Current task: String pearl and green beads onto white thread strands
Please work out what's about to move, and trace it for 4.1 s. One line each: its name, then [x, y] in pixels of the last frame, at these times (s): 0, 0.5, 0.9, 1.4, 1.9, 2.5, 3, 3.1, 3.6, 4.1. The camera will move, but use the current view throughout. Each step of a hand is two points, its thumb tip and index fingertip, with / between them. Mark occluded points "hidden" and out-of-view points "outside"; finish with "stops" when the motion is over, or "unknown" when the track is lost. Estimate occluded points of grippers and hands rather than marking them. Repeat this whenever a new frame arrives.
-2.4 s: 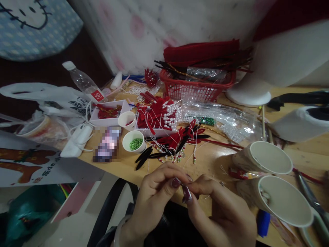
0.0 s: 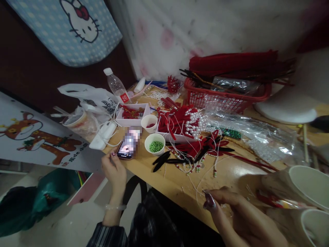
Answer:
white thread strand: hidden [194, 187] [196, 189] [198, 188] [197, 190] [201, 191] [201, 188] [203, 185] [209, 184] [205, 189]
left hand: [115, 154]/[115, 152] [146, 166]/[148, 168] [189, 177]/[191, 181] [197, 182]/[198, 183] [198, 185]/[199, 185] [202, 189]/[202, 189] [203, 184]/[197, 185] [204, 184]/[199, 185] [213, 185]/[206, 189] [201, 180]/[196, 190]

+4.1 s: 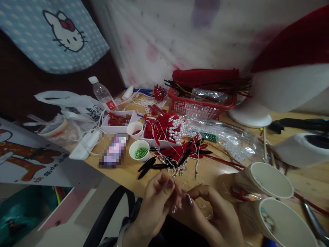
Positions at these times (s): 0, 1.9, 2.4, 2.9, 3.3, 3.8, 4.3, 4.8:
white thread strand: [182, 189] [214, 184] [196, 194] [179, 204] [187, 194] [183, 193] [185, 185] [180, 182]
left hand: [176, 181]/[174, 191] [183, 179]/[180, 181] unknown

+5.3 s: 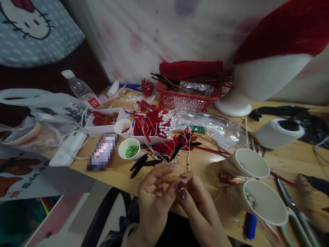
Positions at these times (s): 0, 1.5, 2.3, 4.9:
white thread strand: [178, 178] [186, 186] [190, 186] [182, 176]
blue hot glue gun: [319, 184] [319, 184] [319, 184] [241, 210]
left hand: [179, 180]/[170, 169] [181, 179]/[182, 183] [189, 189]/[186, 196] [173, 174]/[174, 177]
right hand: [178, 188]/[173, 187] [185, 188]/[173, 187] [195, 177]/[190, 181] [225, 210]/[232, 203]

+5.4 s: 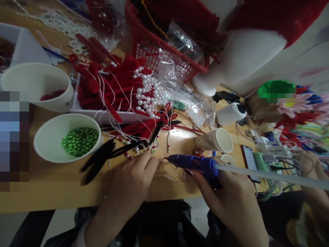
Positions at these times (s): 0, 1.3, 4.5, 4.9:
white thread strand: [161, 161] [161, 161] [169, 179] [170, 179]
blue hot glue gun: [200, 166] [200, 167] [328, 183] [328, 183]
left hand: [154, 163]/[155, 169] [156, 162]/[155, 168] [155, 165]/[154, 165] [159, 178]/[161, 180]
right hand: [194, 167]/[196, 165] [196, 166]/[197, 170] [242, 210]/[254, 206] [182, 179]/[174, 170]

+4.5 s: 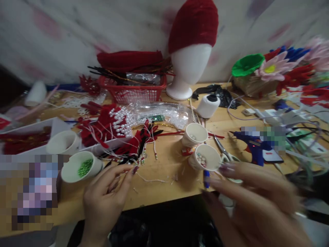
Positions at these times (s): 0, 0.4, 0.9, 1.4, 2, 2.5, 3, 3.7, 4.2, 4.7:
white thread strand: [144, 178] [133, 175] [141, 177] [144, 176] [139, 178] [134, 174] [147, 179] [135, 168] [161, 189] [167, 175]
left hand: [129, 169]/[130, 170] [126, 175]/[129, 178] [131, 177]/[133, 180] [133, 176]/[136, 179] [120, 178]/[120, 180] [131, 179]/[133, 181] [138, 178]/[141, 182] [128, 173]/[132, 177] [152, 189]/[156, 199] [162, 171]/[161, 159]
right hand: [190, 183]/[186, 175] [140, 172]/[133, 167] [146, 169]/[147, 178] [148, 168]/[148, 174] [154, 165]/[149, 169] [135, 175]/[137, 175] [147, 166]/[149, 170] [145, 163]/[139, 162] unknown

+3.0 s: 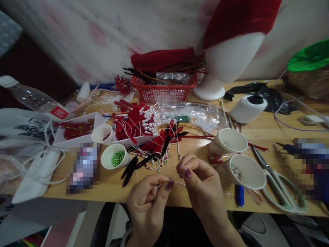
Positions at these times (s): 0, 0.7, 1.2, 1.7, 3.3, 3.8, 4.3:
white thread strand: [178, 183] [165, 169] [193, 198] [200, 184] [177, 185] [162, 177] [175, 185]
left hand: [167, 179]/[168, 183] [159, 172]/[160, 177] [185, 195]/[185, 205] [197, 179]/[194, 165] unknown
right hand: [182, 170]/[182, 175] [176, 166]/[168, 164] unknown

